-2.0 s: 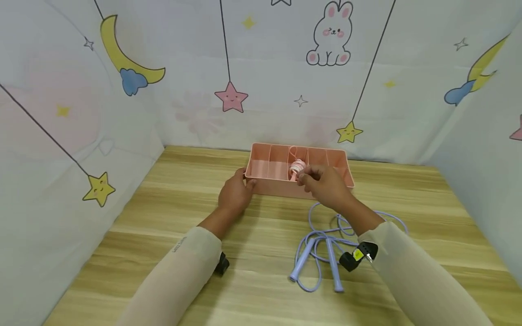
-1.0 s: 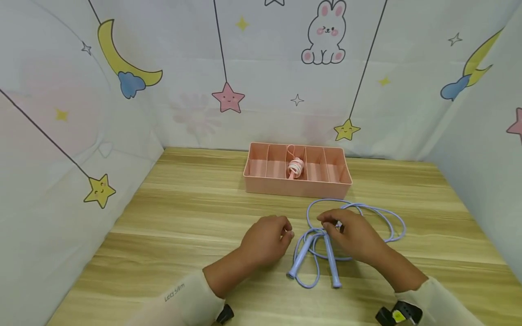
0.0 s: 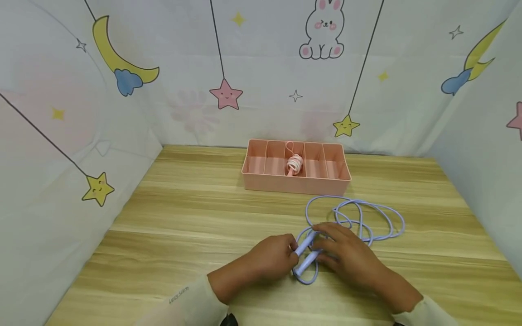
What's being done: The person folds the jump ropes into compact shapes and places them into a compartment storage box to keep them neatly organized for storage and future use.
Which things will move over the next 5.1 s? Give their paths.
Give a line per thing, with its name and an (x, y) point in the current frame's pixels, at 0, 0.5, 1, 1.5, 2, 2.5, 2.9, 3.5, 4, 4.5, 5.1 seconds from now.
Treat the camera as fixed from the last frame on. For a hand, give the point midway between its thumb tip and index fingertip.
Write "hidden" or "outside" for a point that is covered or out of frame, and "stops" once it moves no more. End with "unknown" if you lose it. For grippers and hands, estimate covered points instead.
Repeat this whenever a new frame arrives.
light blue jump rope: (308, 250) (302, 259) (309, 254) (307, 237) (306, 219) (310, 224) (298, 224) (312, 262) (295, 214) (300, 245) (302, 239)
left hand: (291, 254) (294, 255) (295, 267) (294, 255) (298, 237) (301, 240) (286, 235) (293, 259) (283, 226) (280, 243) (289, 237)
right hand: (309, 253) (304, 258) (307, 250) (319, 234) (301, 242) (302, 255) (309, 257) (302, 240) (291, 259) (301, 243) (298, 241)

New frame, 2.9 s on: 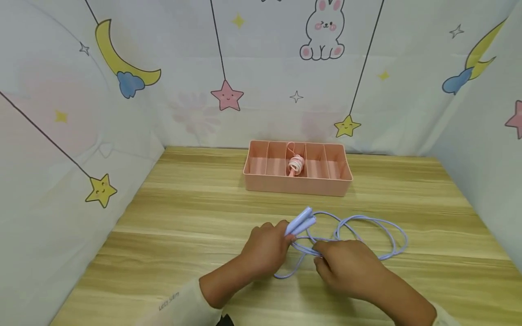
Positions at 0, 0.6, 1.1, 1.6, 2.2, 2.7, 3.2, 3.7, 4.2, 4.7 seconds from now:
light blue jump rope: (299, 225) (314, 262) (296, 214) (301, 245) (304, 240) (295, 221) (306, 254) (298, 233) (285, 204) (284, 200)
left hand: (287, 236) (294, 259) (285, 226) (282, 243) (291, 238) (282, 229) (288, 251) (291, 240) (275, 216) (272, 210)
right hand: (311, 257) (304, 240) (292, 259) (303, 243) (300, 241) (297, 254) (306, 243) (299, 243) (286, 264) (282, 271)

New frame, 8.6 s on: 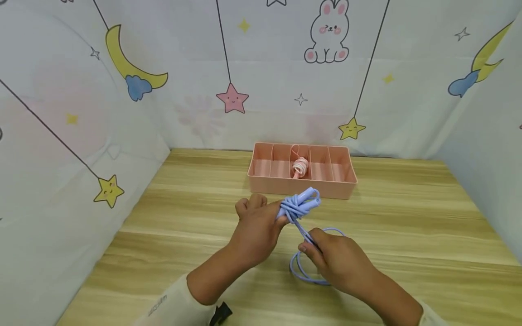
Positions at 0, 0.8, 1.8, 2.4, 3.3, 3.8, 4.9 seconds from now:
light blue jump rope: (294, 207) (303, 241) (296, 214) (315, 266) (296, 224) (307, 261) (297, 219)
left hand: (283, 216) (284, 242) (280, 225) (293, 255) (278, 231) (284, 257) (279, 228)
right hand: (301, 246) (307, 244) (299, 256) (313, 243) (309, 252) (315, 258) (298, 256)

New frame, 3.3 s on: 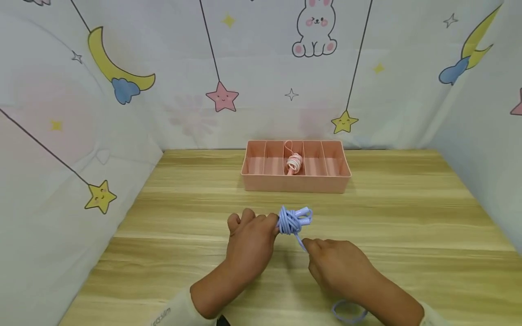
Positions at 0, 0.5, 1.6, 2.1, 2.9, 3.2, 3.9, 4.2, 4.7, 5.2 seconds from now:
light blue jump rope: (290, 221) (301, 259) (290, 216) (305, 261) (304, 256) (298, 236) (297, 234) (301, 238) (305, 240) (311, 252)
left hand: (272, 230) (279, 255) (272, 226) (283, 258) (285, 257) (286, 246) (289, 247) (289, 253) (293, 253) (298, 267)
right hand: (303, 249) (308, 255) (291, 253) (302, 252) (317, 249) (314, 249) (305, 255) (304, 261) (305, 261) (337, 254)

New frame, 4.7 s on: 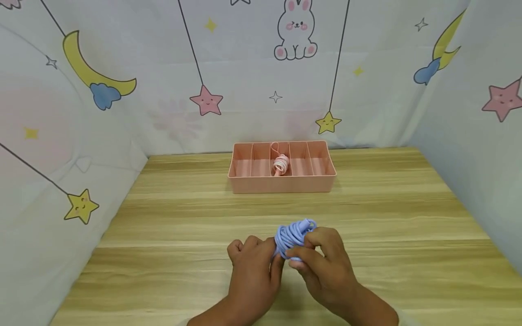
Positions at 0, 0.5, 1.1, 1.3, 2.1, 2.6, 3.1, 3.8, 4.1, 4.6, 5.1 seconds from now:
light blue jump rope: (291, 238) (297, 249) (297, 252) (292, 250) (290, 247) (286, 241) (289, 242) (289, 237) (290, 235) (292, 235) (292, 239)
left hand: (281, 252) (286, 266) (297, 267) (292, 261) (284, 259) (280, 254) (283, 255) (280, 248) (279, 245) (277, 243) (281, 247)
right hand: (291, 257) (321, 249) (309, 236) (302, 239) (304, 242) (297, 239) (304, 234) (305, 226) stops

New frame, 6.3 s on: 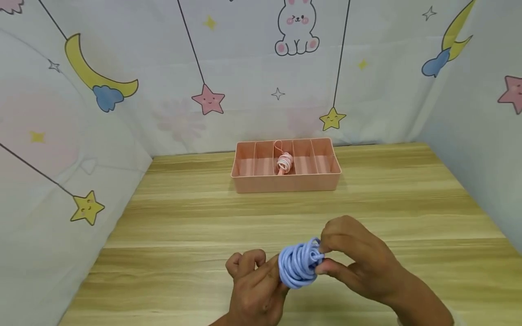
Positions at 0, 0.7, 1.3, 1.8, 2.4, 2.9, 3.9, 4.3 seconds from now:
light blue jump rope: (299, 264) (301, 266) (298, 259) (296, 264) (292, 271) (295, 275) (295, 262) (294, 266)
left hand: (288, 266) (290, 269) (284, 259) (282, 258) (290, 269) (296, 276) (296, 269) (295, 263)
right hand: (316, 258) (319, 259) (312, 251) (305, 258) (307, 267) (309, 269) (309, 251) (311, 241)

